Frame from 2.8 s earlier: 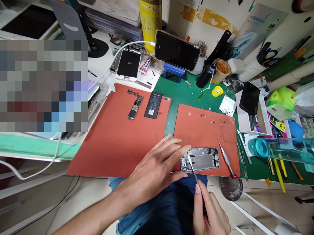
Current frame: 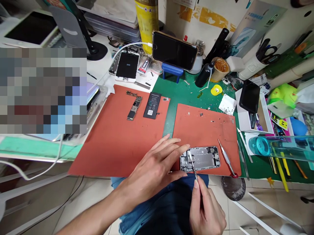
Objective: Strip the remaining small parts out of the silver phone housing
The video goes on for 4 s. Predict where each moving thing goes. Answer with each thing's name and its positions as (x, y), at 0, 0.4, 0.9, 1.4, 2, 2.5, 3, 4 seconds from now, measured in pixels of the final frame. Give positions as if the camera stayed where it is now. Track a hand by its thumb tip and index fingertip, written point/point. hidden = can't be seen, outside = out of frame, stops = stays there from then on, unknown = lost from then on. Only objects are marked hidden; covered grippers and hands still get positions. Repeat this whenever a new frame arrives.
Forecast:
thin metal pry tool: (197, 179) (198, 178) (205, 180) (213, 193) (204, 183) (205, 182) (212, 192) (209, 178)
left hand: (186, 172)/(190, 147) (185, 171)/(190, 146) (184, 172)/(190, 148) (185, 172)/(191, 147) (184, 171)/(190, 147) (184, 170)/(191, 147) (181, 171)/(192, 147) (178, 170)/(192, 144)
right hand: (197, 183)/(197, 177) (198, 183)/(198, 177) (203, 186)/(202, 181) (214, 187)/(212, 181) (210, 182)/(205, 177) (211, 183)/(207, 178) (209, 179)/(205, 173) (208, 176)/(204, 171)

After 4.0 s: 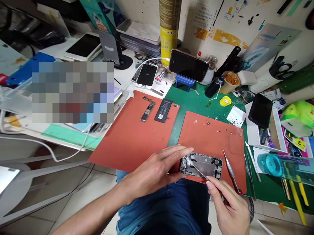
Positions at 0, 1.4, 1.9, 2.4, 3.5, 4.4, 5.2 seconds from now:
silver phone housing: (201, 166) (174, 160) (166, 159) (167, 158) (174, 174) outside outside
thin metal pry tool: (207, 180) (255, 167) (252, 164) stops
metal tweezers: (250, 176) (250, 176) (250, 164) (236, 169) (216, 158) (210, 157) (210, 157)
yellow toothbrush: (298, 202) (298, 202) (298, 202) (298, 202) (298, 202) (294, 190) (208, 216)
left hand: (180, 174)/(196, 150) (168, 128)/(173, 121) (161, 128)/(177, 128) (161, 128)/(178, 129) (174, 140)/(189, 138) (260, 207)/(251, 206) outside/(169, 218)
right hand: (210, 186)/(206, 180) (255, 178)/(255, 171) (250, 180)/(248, 171) (229, 172)/(230, 167) (216, 166)/(212, 153) outside/(305, 202) outside/(213, 221)

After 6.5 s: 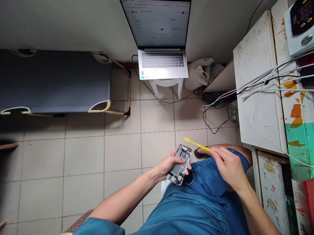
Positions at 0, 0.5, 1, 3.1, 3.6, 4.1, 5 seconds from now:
silver phone housing: (179, 164) (179, 164) (179, 163) hidden hidden outside outside
yellow toothbrush: (201, 146) (209, 151) (209, 147) outside outside outside outside
left hand: (186, 162)/(187, 157) (187, 160)/(187, 155) (187, 159)/(188, 148) unknown
right hand: (212, 151)/(207, 153) (216, 155)/(212, 155) (218, 154)/(213, 154) outside outside unknown

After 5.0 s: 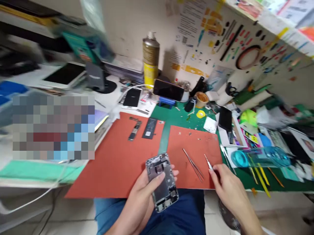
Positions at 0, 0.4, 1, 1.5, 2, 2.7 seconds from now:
silver phone housing: (162, 182) (163, 180) (163, 182) (164, 183) (161, 189) (164, 205)
metal tweezers: (193, 164) (193, 164) (193, 164) (193, 163) (209, 160) (198, 168)
silver screwdriver with red cap: (210, 167) (220, 158) (219, 159) (221, 164) stops
left hand: (166, 170)/(167, 164) (169, 168)/(167, 163) (168, 168)/(168, 163) (168, 172)/(172, 165) (150, 162)/(164, 153) (158, 168)/(169, 159)
right hand: (214, 171)/(214, 173) (222, 161)/(221, 165) (221, 161)/(223, 165) (194, 168)/(198, 166) (205, 165)/(205, 157) (185, 172)/(181, 178)

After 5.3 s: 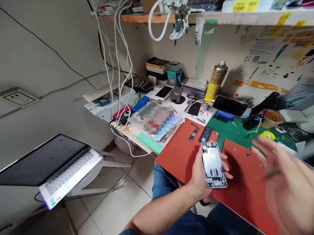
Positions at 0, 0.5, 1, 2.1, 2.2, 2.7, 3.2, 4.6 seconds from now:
metal tweezers: hidden hidden (291, 222) (267, 231) (266, 230) (266, 231) (257, 227) (242, 227)
left hand: (201, 146)/(225, 157) (202, 146)/(224, 155) (202, 146)/(225, 156) (202, 146)/(227, 155) (202, 146)/(227, 155) (204, 145)/(217, 140) (205, 145)/(214, 138) (203, 146)/(212, 138)

